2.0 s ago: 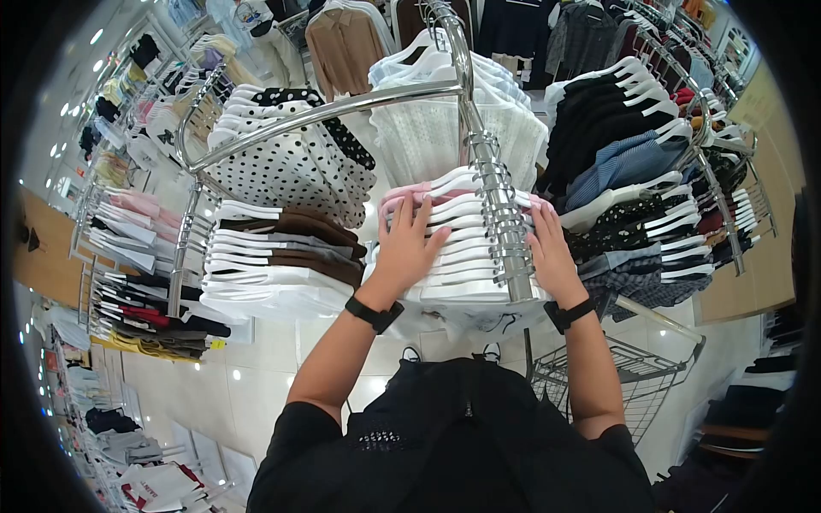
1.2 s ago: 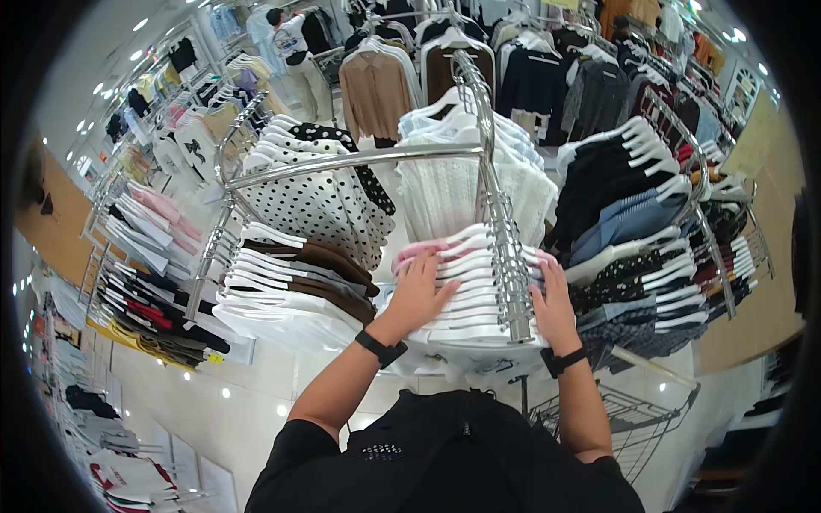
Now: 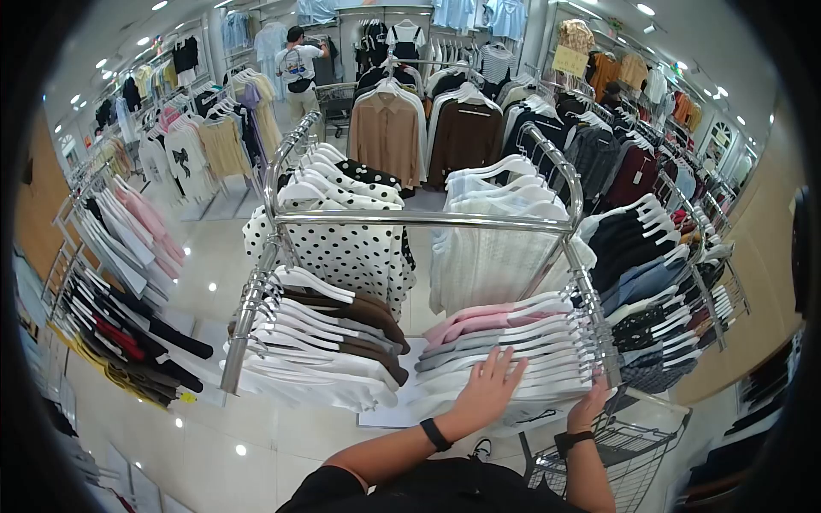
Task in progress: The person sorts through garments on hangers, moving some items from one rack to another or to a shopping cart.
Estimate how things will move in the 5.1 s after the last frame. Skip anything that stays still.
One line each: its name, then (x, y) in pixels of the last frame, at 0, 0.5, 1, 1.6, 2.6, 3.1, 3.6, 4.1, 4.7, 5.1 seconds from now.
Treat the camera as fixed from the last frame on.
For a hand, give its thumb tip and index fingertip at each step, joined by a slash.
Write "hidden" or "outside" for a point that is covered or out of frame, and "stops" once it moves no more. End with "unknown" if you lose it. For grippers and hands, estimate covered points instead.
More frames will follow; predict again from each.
white T-shirt: (526, 413) (530, 422) (541, 447) (521, 479) (478, 493) (416, 502) (400, 505) outside outside outside
white plastic hanger: (552, 390) (558, 386) (576, 423) (550, 457) (616, 463) (556, 402) (545, 385) (544, 376) stops
left hand: (505, 383)/(523, 355) (500, 396)/(524, 361) (508, 458)/(524, 432) (479, 481)/(489, 471) (439, 497)/(449, 493) (410, 498)/(418, 495) (385, 495)/(393, 493) outside outside outside
right hand: (594, 382)/(597, 369) (582, 386)/(589, 374) (598, 420)/(606, 403) (579, 451)/(581, 446) (623, 442)/(626, 434) (590, 411)/(596, 394) (578, 398)/(591, 381) (444, 505)/(452, 485) outside outside

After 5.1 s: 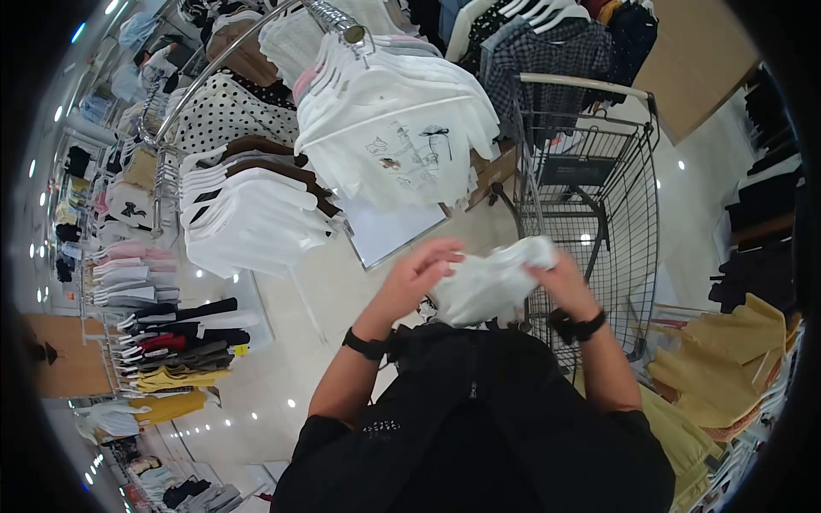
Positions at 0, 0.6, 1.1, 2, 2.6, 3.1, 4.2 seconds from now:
white T-shirt: (490, 282) (529, 262) (520, 258) (531, 257) stops
white T-shirt: (400, 151) (400, 151) (400, 151) (400, 151) (415, 143) (435, 165) (379, 270)
white plastic hanger: (385, 95) (385, 95) (385, 95) (385, 95) (491, 78) (534, 52) (331, 94)
white plastic hanger: (368, 84) (368, 84) (368, 84) (368, 84) (373, 92) (392, 123) (341, 255)
left hand: (447, 262)/(461, 245) (395, 321)/(400, 324) (376, 325)/(378, 326) (274, 150)/(281, 147) (336, 109)/(324, 97) (348, 137)/(339, 141) (305, 283)/(308, 277)
right hand: (526, 264)/(521, 253) (548, 249)/(561, 228) (541, 250)/(547, 241) (409, 83)/(400, 63) (514, 23)/(512, 17) (514, 1)/outside (382, 147)/(385, 125)

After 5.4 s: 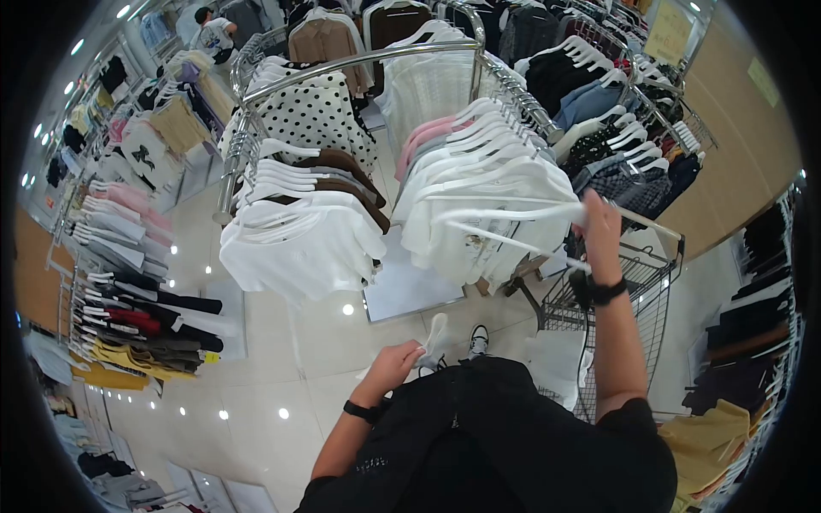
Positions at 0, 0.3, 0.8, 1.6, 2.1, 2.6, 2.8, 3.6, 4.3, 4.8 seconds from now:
white T-shirt: (432, 346) (390, 337) (417, 353) (440, 342) (461, 333) (589, 311) (570, 308) stops
white T-shirt: (488, 233) (488, 233) (488, 233) (488, 233) (488, 233) (488, 233) (488, 233) (488, 233) (533, 241) (504, 292)
white plastic hanger: (513, 182) (513, 182) (513, 182) (513, 182) (513, 182) (513, 182) (513, 182) (549, 206) (666, 198) (570, 171)
white plastic hanger: (532, 221) (524, 200) (509, 192) (512, 187) (512, 187) (512, 187) (512, 187) (550, 222) (672, 210) (569, 187)
white plastic hanger: (521, 150) (521, 150) (521, 150) (521, 150) (521, 150) (521, 150) (521, 150) (521, 150) (567, 180) (537, 252)
left hand: (421, 348)/(418, 351) (414, 349)/(411, 352) (413, 349)/(411, 352) (447, 326)/(442, 326) (458, 337)/(460, 334) (437, 333)/(439, 331) (442, 268)/(445, 268) (452, 190)/(445, 174) (509, 201)/(506, 194) (485, 273)/(479, 269)
right hand: (587, 189)/(573, 213) (552, 158)/(556, 182) (532, 158)/(540, 176) (474, 341)/(476, 335) (482, 336)/(482, 326) (662, 298)/(669, 295) (624, 267)/(634, 257) (572, 184)/(569, 170) (663, 145)/(665, 144) (617, 151)/(614, 146)

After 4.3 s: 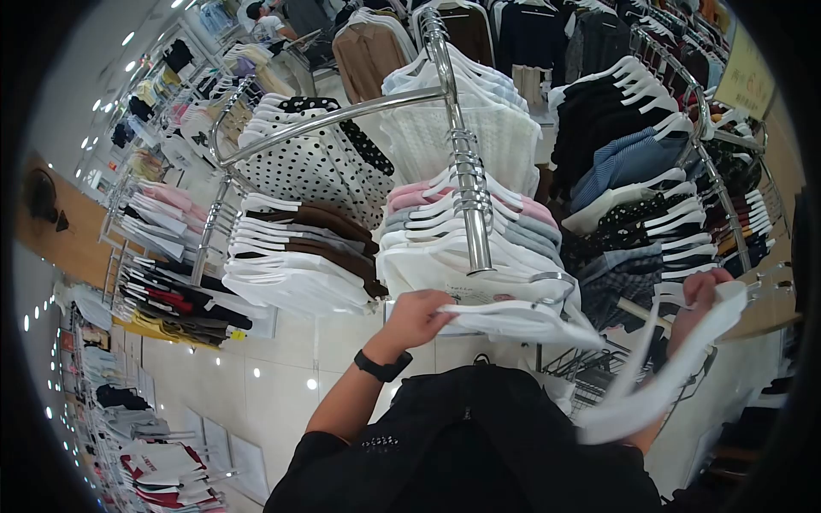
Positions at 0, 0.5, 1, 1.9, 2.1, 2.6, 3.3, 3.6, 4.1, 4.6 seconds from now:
white T-shirt: (520, 326) (480, 364) (469, 377) (405, 391) (400, 399) (427, 408) (375, 390) (408, 391) (413, 383) (391, 374)
white plastic hanger: (667, 366) (545, 289) (468, 280) (463, 264) stops
white plastic hanger: (673, 374) (544, 302) (476, 290) (473, 276) stops
white plastic hanger: (520, 310) (480, 365) (464, 375) (398, 394) (392, 405) (479, 380) (474, 308) (476, 283) (475, 290) (475, 290)
left hand: (451, 310)/(449, 301) (425, 364)/(421, 359) (410, 377)/(411, 371) (344, 391)/(354, 388) (339, 390)/(348, 389) (357, 404)/(367, 403) (375, 402)/(386, 402) (377, 395)/(387, 395) (378, 389)/(389, 390) (333, 371)/(340, 372)
right hand: (707, 272)/(711, 269) (626, 271)/(628, 260) (508, 284)/(508, 263) (403, 402)/(417, 389) (418, 405)/(428, 408) (509, 392)/(491, 397) (472, 283)/(486, 299) (471, 276)/(484, 282) (410, 392)/(409, 379) (408, 381)/(420, 379)

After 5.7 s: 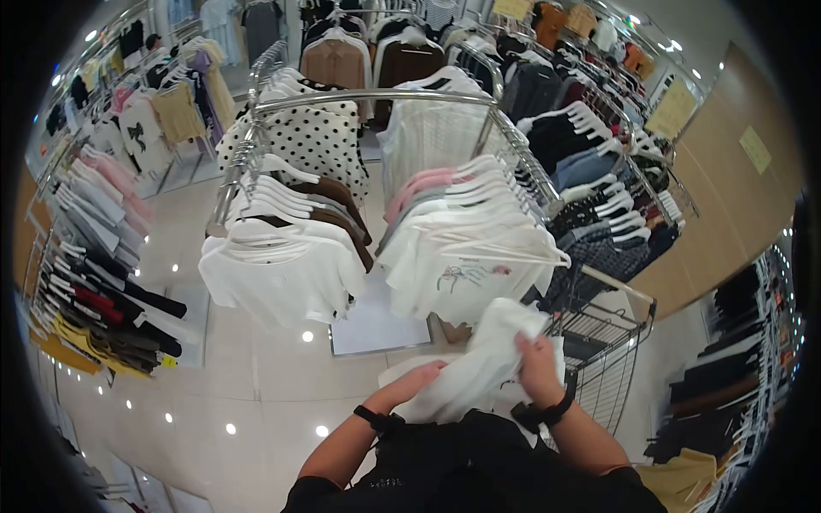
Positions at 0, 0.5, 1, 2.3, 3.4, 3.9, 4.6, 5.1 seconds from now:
white T-shirt: (477, 366) (556, 389) (524, 378) (527, 371) stops
white T-shirt: (468, 276) (468, 276) (468, 276) (468, 276) (476, 263) (505, 282) (516, 325) (513, 325)
white plastic hanger: (494, 235) (494, 235) (494, 235) (494, 235) (525, 251) (634, 255) (586, 251) (516, 241)
white plastic hanger: (498, 242) (498, 242) (498, 242) (498, 242) (528, 258) (638, 264) (588, 259) (519, 249)
white plastic hanger: (500, 250) (500, 250) (500, 250) (500, 250) (530, 267) (651, 281) (590, 271) (518, 263)
white plastic hanger: hidden hidden hidden (502, 227) (499, 232) (527, 250) (539, 292) (534, 293)
left hand: (442, 374)/(450, 361) (529, 399)/(528, 396) (528, 392)/(529, 389) (473, 248)/(473, 210) (476, 245)/(465, 243) (489, 253)/(477, 249) (492, 295)/(488, 285) (490, 297)/(486, 287)
right hand: (516, 332)/(506, 328) (630, 345)/(622, 346) (541, 393)/(556, 374) (528, 254)/(533, 217) (556, 240)/(556, 218) (664, 230)/(658, 234) (628, 234)/(626, 230) (550, 236)/(547, 216)

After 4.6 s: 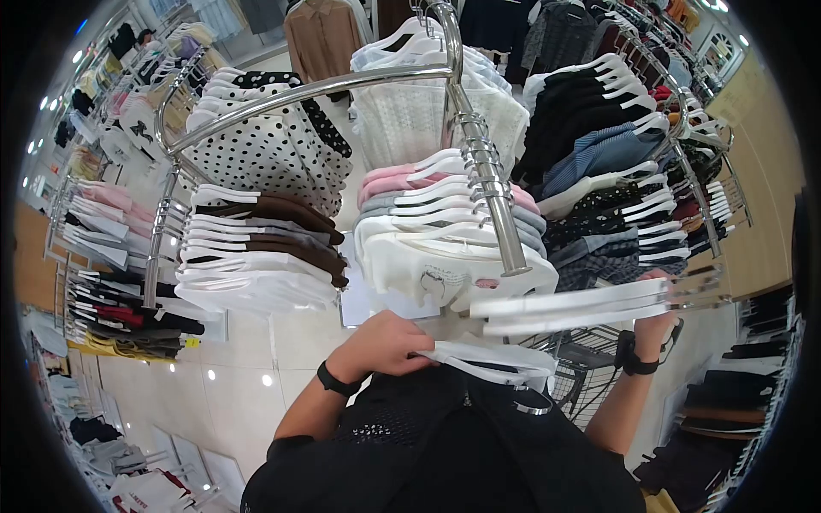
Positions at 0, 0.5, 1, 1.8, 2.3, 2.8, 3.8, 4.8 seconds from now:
white T-shirt: (488, 359) (486, 357) (478, 325) (471, 334) (441, 336) (404, 330) (443, 389) (484, 414)
white plastic hanger: (584, 300) (486, 274) (456, 252) stops
white plastic hanger: (584, 310) (490, 284) (457, 261) stops
white plastic hanger: (586, 321) (494, 293) (451, 263) stops
white plastic hanger: (494, 359) (492, 354) (482, 316) (570, 324) (479, 311) (467, 285) (460, 280) (460, 280)
left hand: (427, 358)/(421, 349) (429, 356)/(424, 345) (416, 330)/(416, 319) (445, 326)/(449, 324) (440, 342)/(441, 334) (400, 345)/(398, 342) (449, 436)/(449, 430) (468, 440)/(477, 437)
right hand: (652, 282)/(651, 274) (534, 273)/(532, 246) (534, 285)/(544, 260) (672, 304)/(643, 311) (525, 280)/(531, 289) (514, 270)/(508, 286) (450, 416)/(447, 396) (518, 432)/(515, 427)

